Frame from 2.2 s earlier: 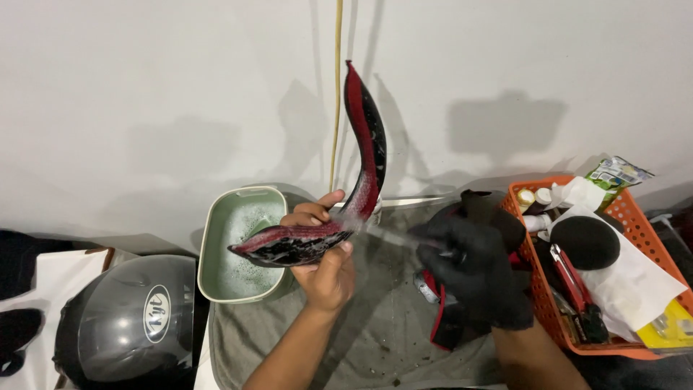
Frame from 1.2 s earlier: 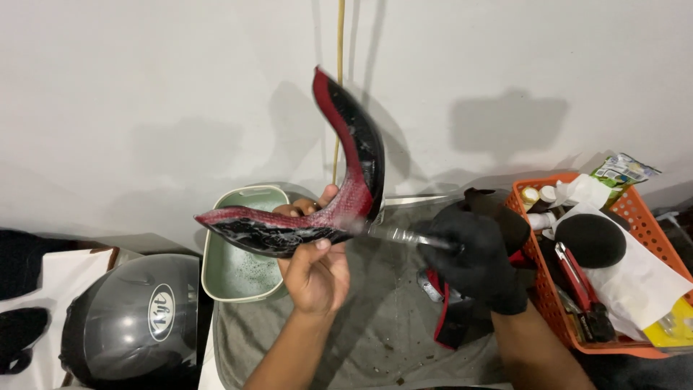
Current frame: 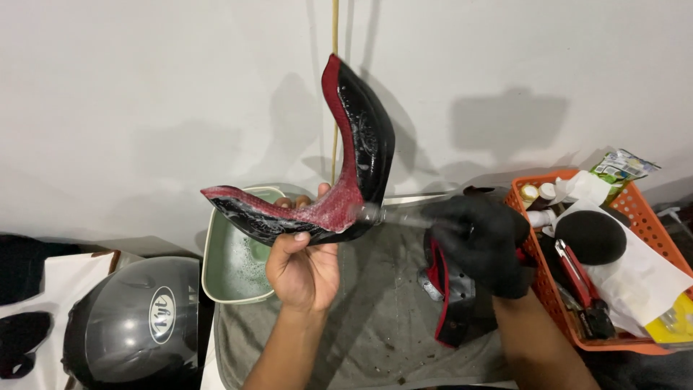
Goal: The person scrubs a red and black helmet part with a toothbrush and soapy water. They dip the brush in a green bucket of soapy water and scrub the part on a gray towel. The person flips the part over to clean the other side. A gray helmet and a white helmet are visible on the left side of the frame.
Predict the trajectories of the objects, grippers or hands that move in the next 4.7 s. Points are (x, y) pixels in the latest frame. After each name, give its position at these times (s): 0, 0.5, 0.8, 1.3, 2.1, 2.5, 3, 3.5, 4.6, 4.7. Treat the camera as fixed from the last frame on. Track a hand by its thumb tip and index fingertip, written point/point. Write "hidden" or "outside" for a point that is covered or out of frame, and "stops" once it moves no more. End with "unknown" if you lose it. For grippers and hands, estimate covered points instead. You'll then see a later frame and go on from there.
red and black curved helmet padding: (341, 209) (346, 211) (350, 208) (352, 209) (345, 207) (341, 211) (331, 225) (188, 258) (264, 221) (285, 215)
clear toothbrush: (412, 220) (411, 208) (405, 234) (396, 229) (404, 230) (425, 213) (341, 227) (277, 239) (394, 176) (394, 181)
left hand: (303, 238)/(288, 197) (313, 240)/(296, 200) (322, 242)/(296, 210) (323, 240)/(299, 207) (304, 236)/(291, 191) (300, 240)/(284, 193) (317, 250)/(285, 238) (167, 297)/(121, 303) (240, 248)/(201, 241) (262, 238)/(225, 233)
right hand: (434, 220)/(429, 206) (426, 220)/(430, 210) (422, 234)/(427, 225) (415, 232)/(422, 224) (425, 234)/(430, 223) (445, 220)/(454, 207) (451, 203)/(452, 194) (279, 244)/(287, 239) (427, 193)/(413, 187) (434, 202)/(419, 192)

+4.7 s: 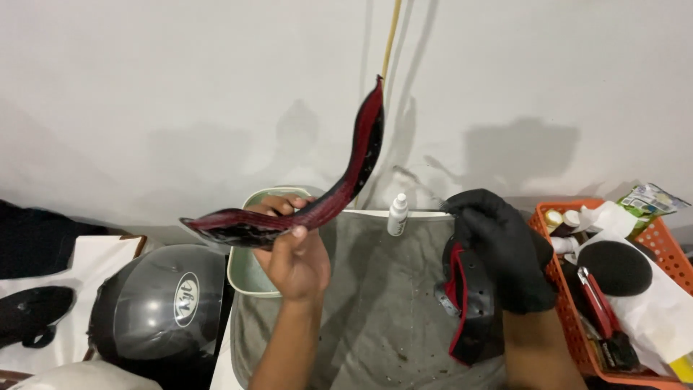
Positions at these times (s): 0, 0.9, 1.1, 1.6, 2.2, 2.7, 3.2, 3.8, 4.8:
red and black curved helmet padding: (325, 208) (354, 220) (354, 215) (361, 220) (364, 223) (368, 221) (364, 220) (367, 221) (380, 229)
clear toothbrush: (426, 190) (442, 201) (419, 239) (425, 240) (442, 204) (429, 216) (423, 223) (410, 235) (410, 239)
left hand: (302, 227)/(268, 219) (336, 237)/(313, 229) (334, 236)/(311, 228) (336, 242)/(311, 234) (333, 234)/(309, 216) (340, 237)/(313, 217) (344, 237)/(312, 215) (349, 239)/(320, 218) (354, 243)/(333, 212)
right hand: (464, 213)/(449, 202) (476, 224)/(468, 206) (435, 240)/(429, 234) (450, 241)/(442, 232) (465, 214)/(463, 205) (453, 230)/(455, 213) (445, 233)/(449, 221) (436, 243)/(438, 231) (429, 249)/(435, 233)

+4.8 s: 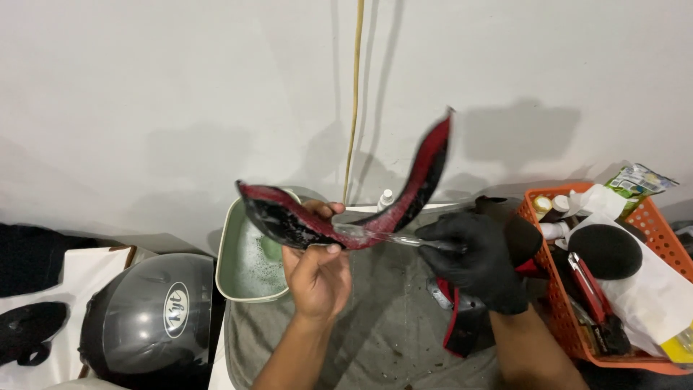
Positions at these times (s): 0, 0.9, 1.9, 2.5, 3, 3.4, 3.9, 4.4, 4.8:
red and black curved helmet padding: (363, 231) (365, 278) (370, 272) (364, 268) (362, 270) (355, 274) (350, 279) stops
clear toothbrush: (395, 238) (408, 261) (398, 260) (416, 226) (419, 222) (419, 230) (419, 226) (424, 221) (436, 208)
left hand: (337, 247)/(314, 217) (346, 208)/(369, 200) (339, 212)/(361, 197) (330, 208)/(350, 191) (329, 206)/(352, 191) (324, 206)/(345, 191) (324, 211)/(346, 200) (328, 207)/(353, 200) (335, 207)/(358, 197)
right hand: (415, 247)/(420, 231) (428, 265)/(432, 246) (415, 259)/(417, 246) (431, 231)/(436, 219) (446, 220)/(443, 211) (444, 227)/(445, 221) (438, 227)/(444, 213) (447, 221)/(456, 208) (457, 210)/(465, 202)

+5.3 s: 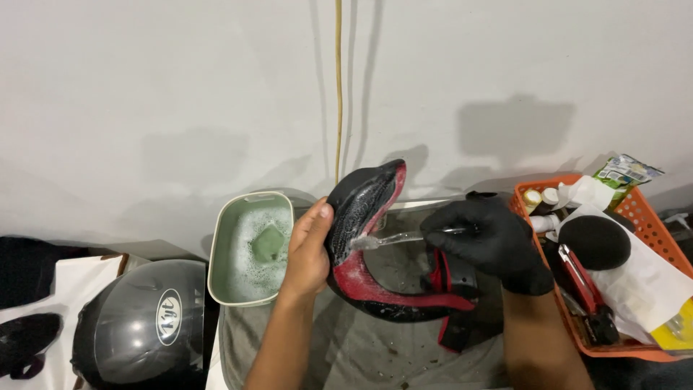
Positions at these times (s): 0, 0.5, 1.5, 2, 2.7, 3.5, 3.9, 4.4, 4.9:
red and black curved helmet padding: (352, 276) (362, 269) (359, 267) (356, 262) (350, 259) (344, 264) (340, 268) (337, 273) (336, 279)
clear toothbrush: (403, 237) (397, 233) (395, 243) (390, 264) (381, 253) (398, 272) (387, 266) (385, 278) (381, 245)
left hand: (328, 203)/(349, 195) (330, 209)/(355, 205) (316, 208)/(344, 201) (319, 206)/(342, 195) (313, 200)/(333, 188) (313, 196)/(336, 187) (313, 199)/(335, 195) (310, 200)/(329, 209) (307, 202)/(327, 206)
right hand: (423, 235)/(427, 221) (417, 231)/(418, 225) (412, 239)/(414, 233) (407, 264)/(410, 251) (402, 254)/(404, 241) (410, 269)/(412, 260) (412, 256)/(411, 244) (403, 273)/(406, 268) (406, 237)/(405, 241)

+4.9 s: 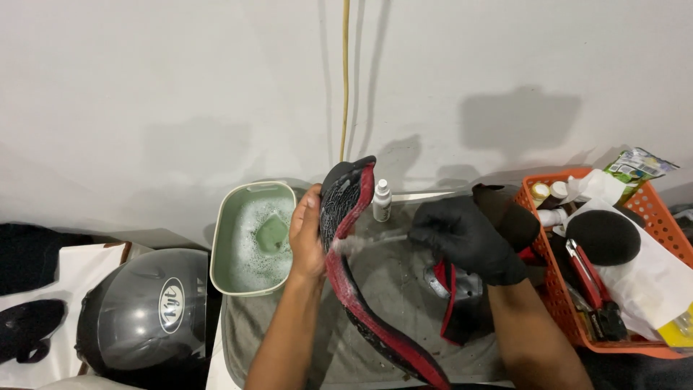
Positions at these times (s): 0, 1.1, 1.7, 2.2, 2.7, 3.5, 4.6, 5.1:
red and black curved helmet padding: (339, 271) (199, 273) (232, 281) (264, 252) (313, 252) (323, 240) (315, 222) (322, 213)
clear toothbrush: (384, 237) (317, 240) (280, 241) (352, 212) (367, 239) (393, 227) (391, 218) (387, 215)
left hand: (310, 192)/(330, 197) (134, 232)/(162, 229) (167, 227)/(184, 230) (224, 206)/(237, 210) (287, 191)/(299, 198) (289, 179)/(308, 182) (296, 185)/(309, 178) (299, 206)/(298, 175)
right hand: (410, 229)/(409, 234) (331, 243)/(326, 234) (284, 239)/(297, 242) (374, 206)/(372, 219) (387, 227)/(383, 241) (414, 213)/(420, 228) (416, 213)/(417, 220) (414, 203)/(412, 218)

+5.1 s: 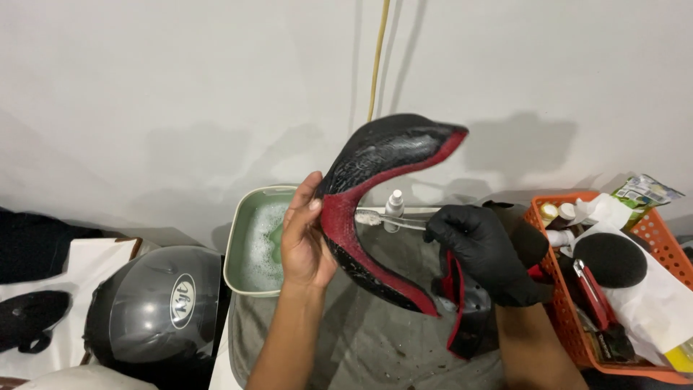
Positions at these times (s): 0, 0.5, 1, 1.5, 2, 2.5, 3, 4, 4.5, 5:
red and black curved helmet padding: (339, 217) (337, 208) (334, 202) (347, 208) (350, 213) (348, 210) (349, 211) (361, 216) stops
clear toothbrush: (403, 222) (398, 221) (413, 206) (397, 246) (400, 254) (400, 237) (399, 234) (399, 224) (395, 230) (384, 255)
left hand: (318, 209)/(318, 179) (318, 186)/(339, 176) (310, 179)/(337, 182) (317, 185)/(335, 193) (326, 188)/(343, 198) (321, 187)/(340, 196) (322, 191)/(337, 201) (330, 196)/(342, 217) stops
right hand: (430, 212)/(427, 227) (423, 214)/(422, 228) (442, 206)/(439, 209) (416, 242)/(415, 230) (415, 253)/(416, 241) (422, 241)/(421, 224) (421, 238)/(419, 226) (418, 232)/(423, 217) (415, 235)/(414, 226) (405, 252)/(405, 245)

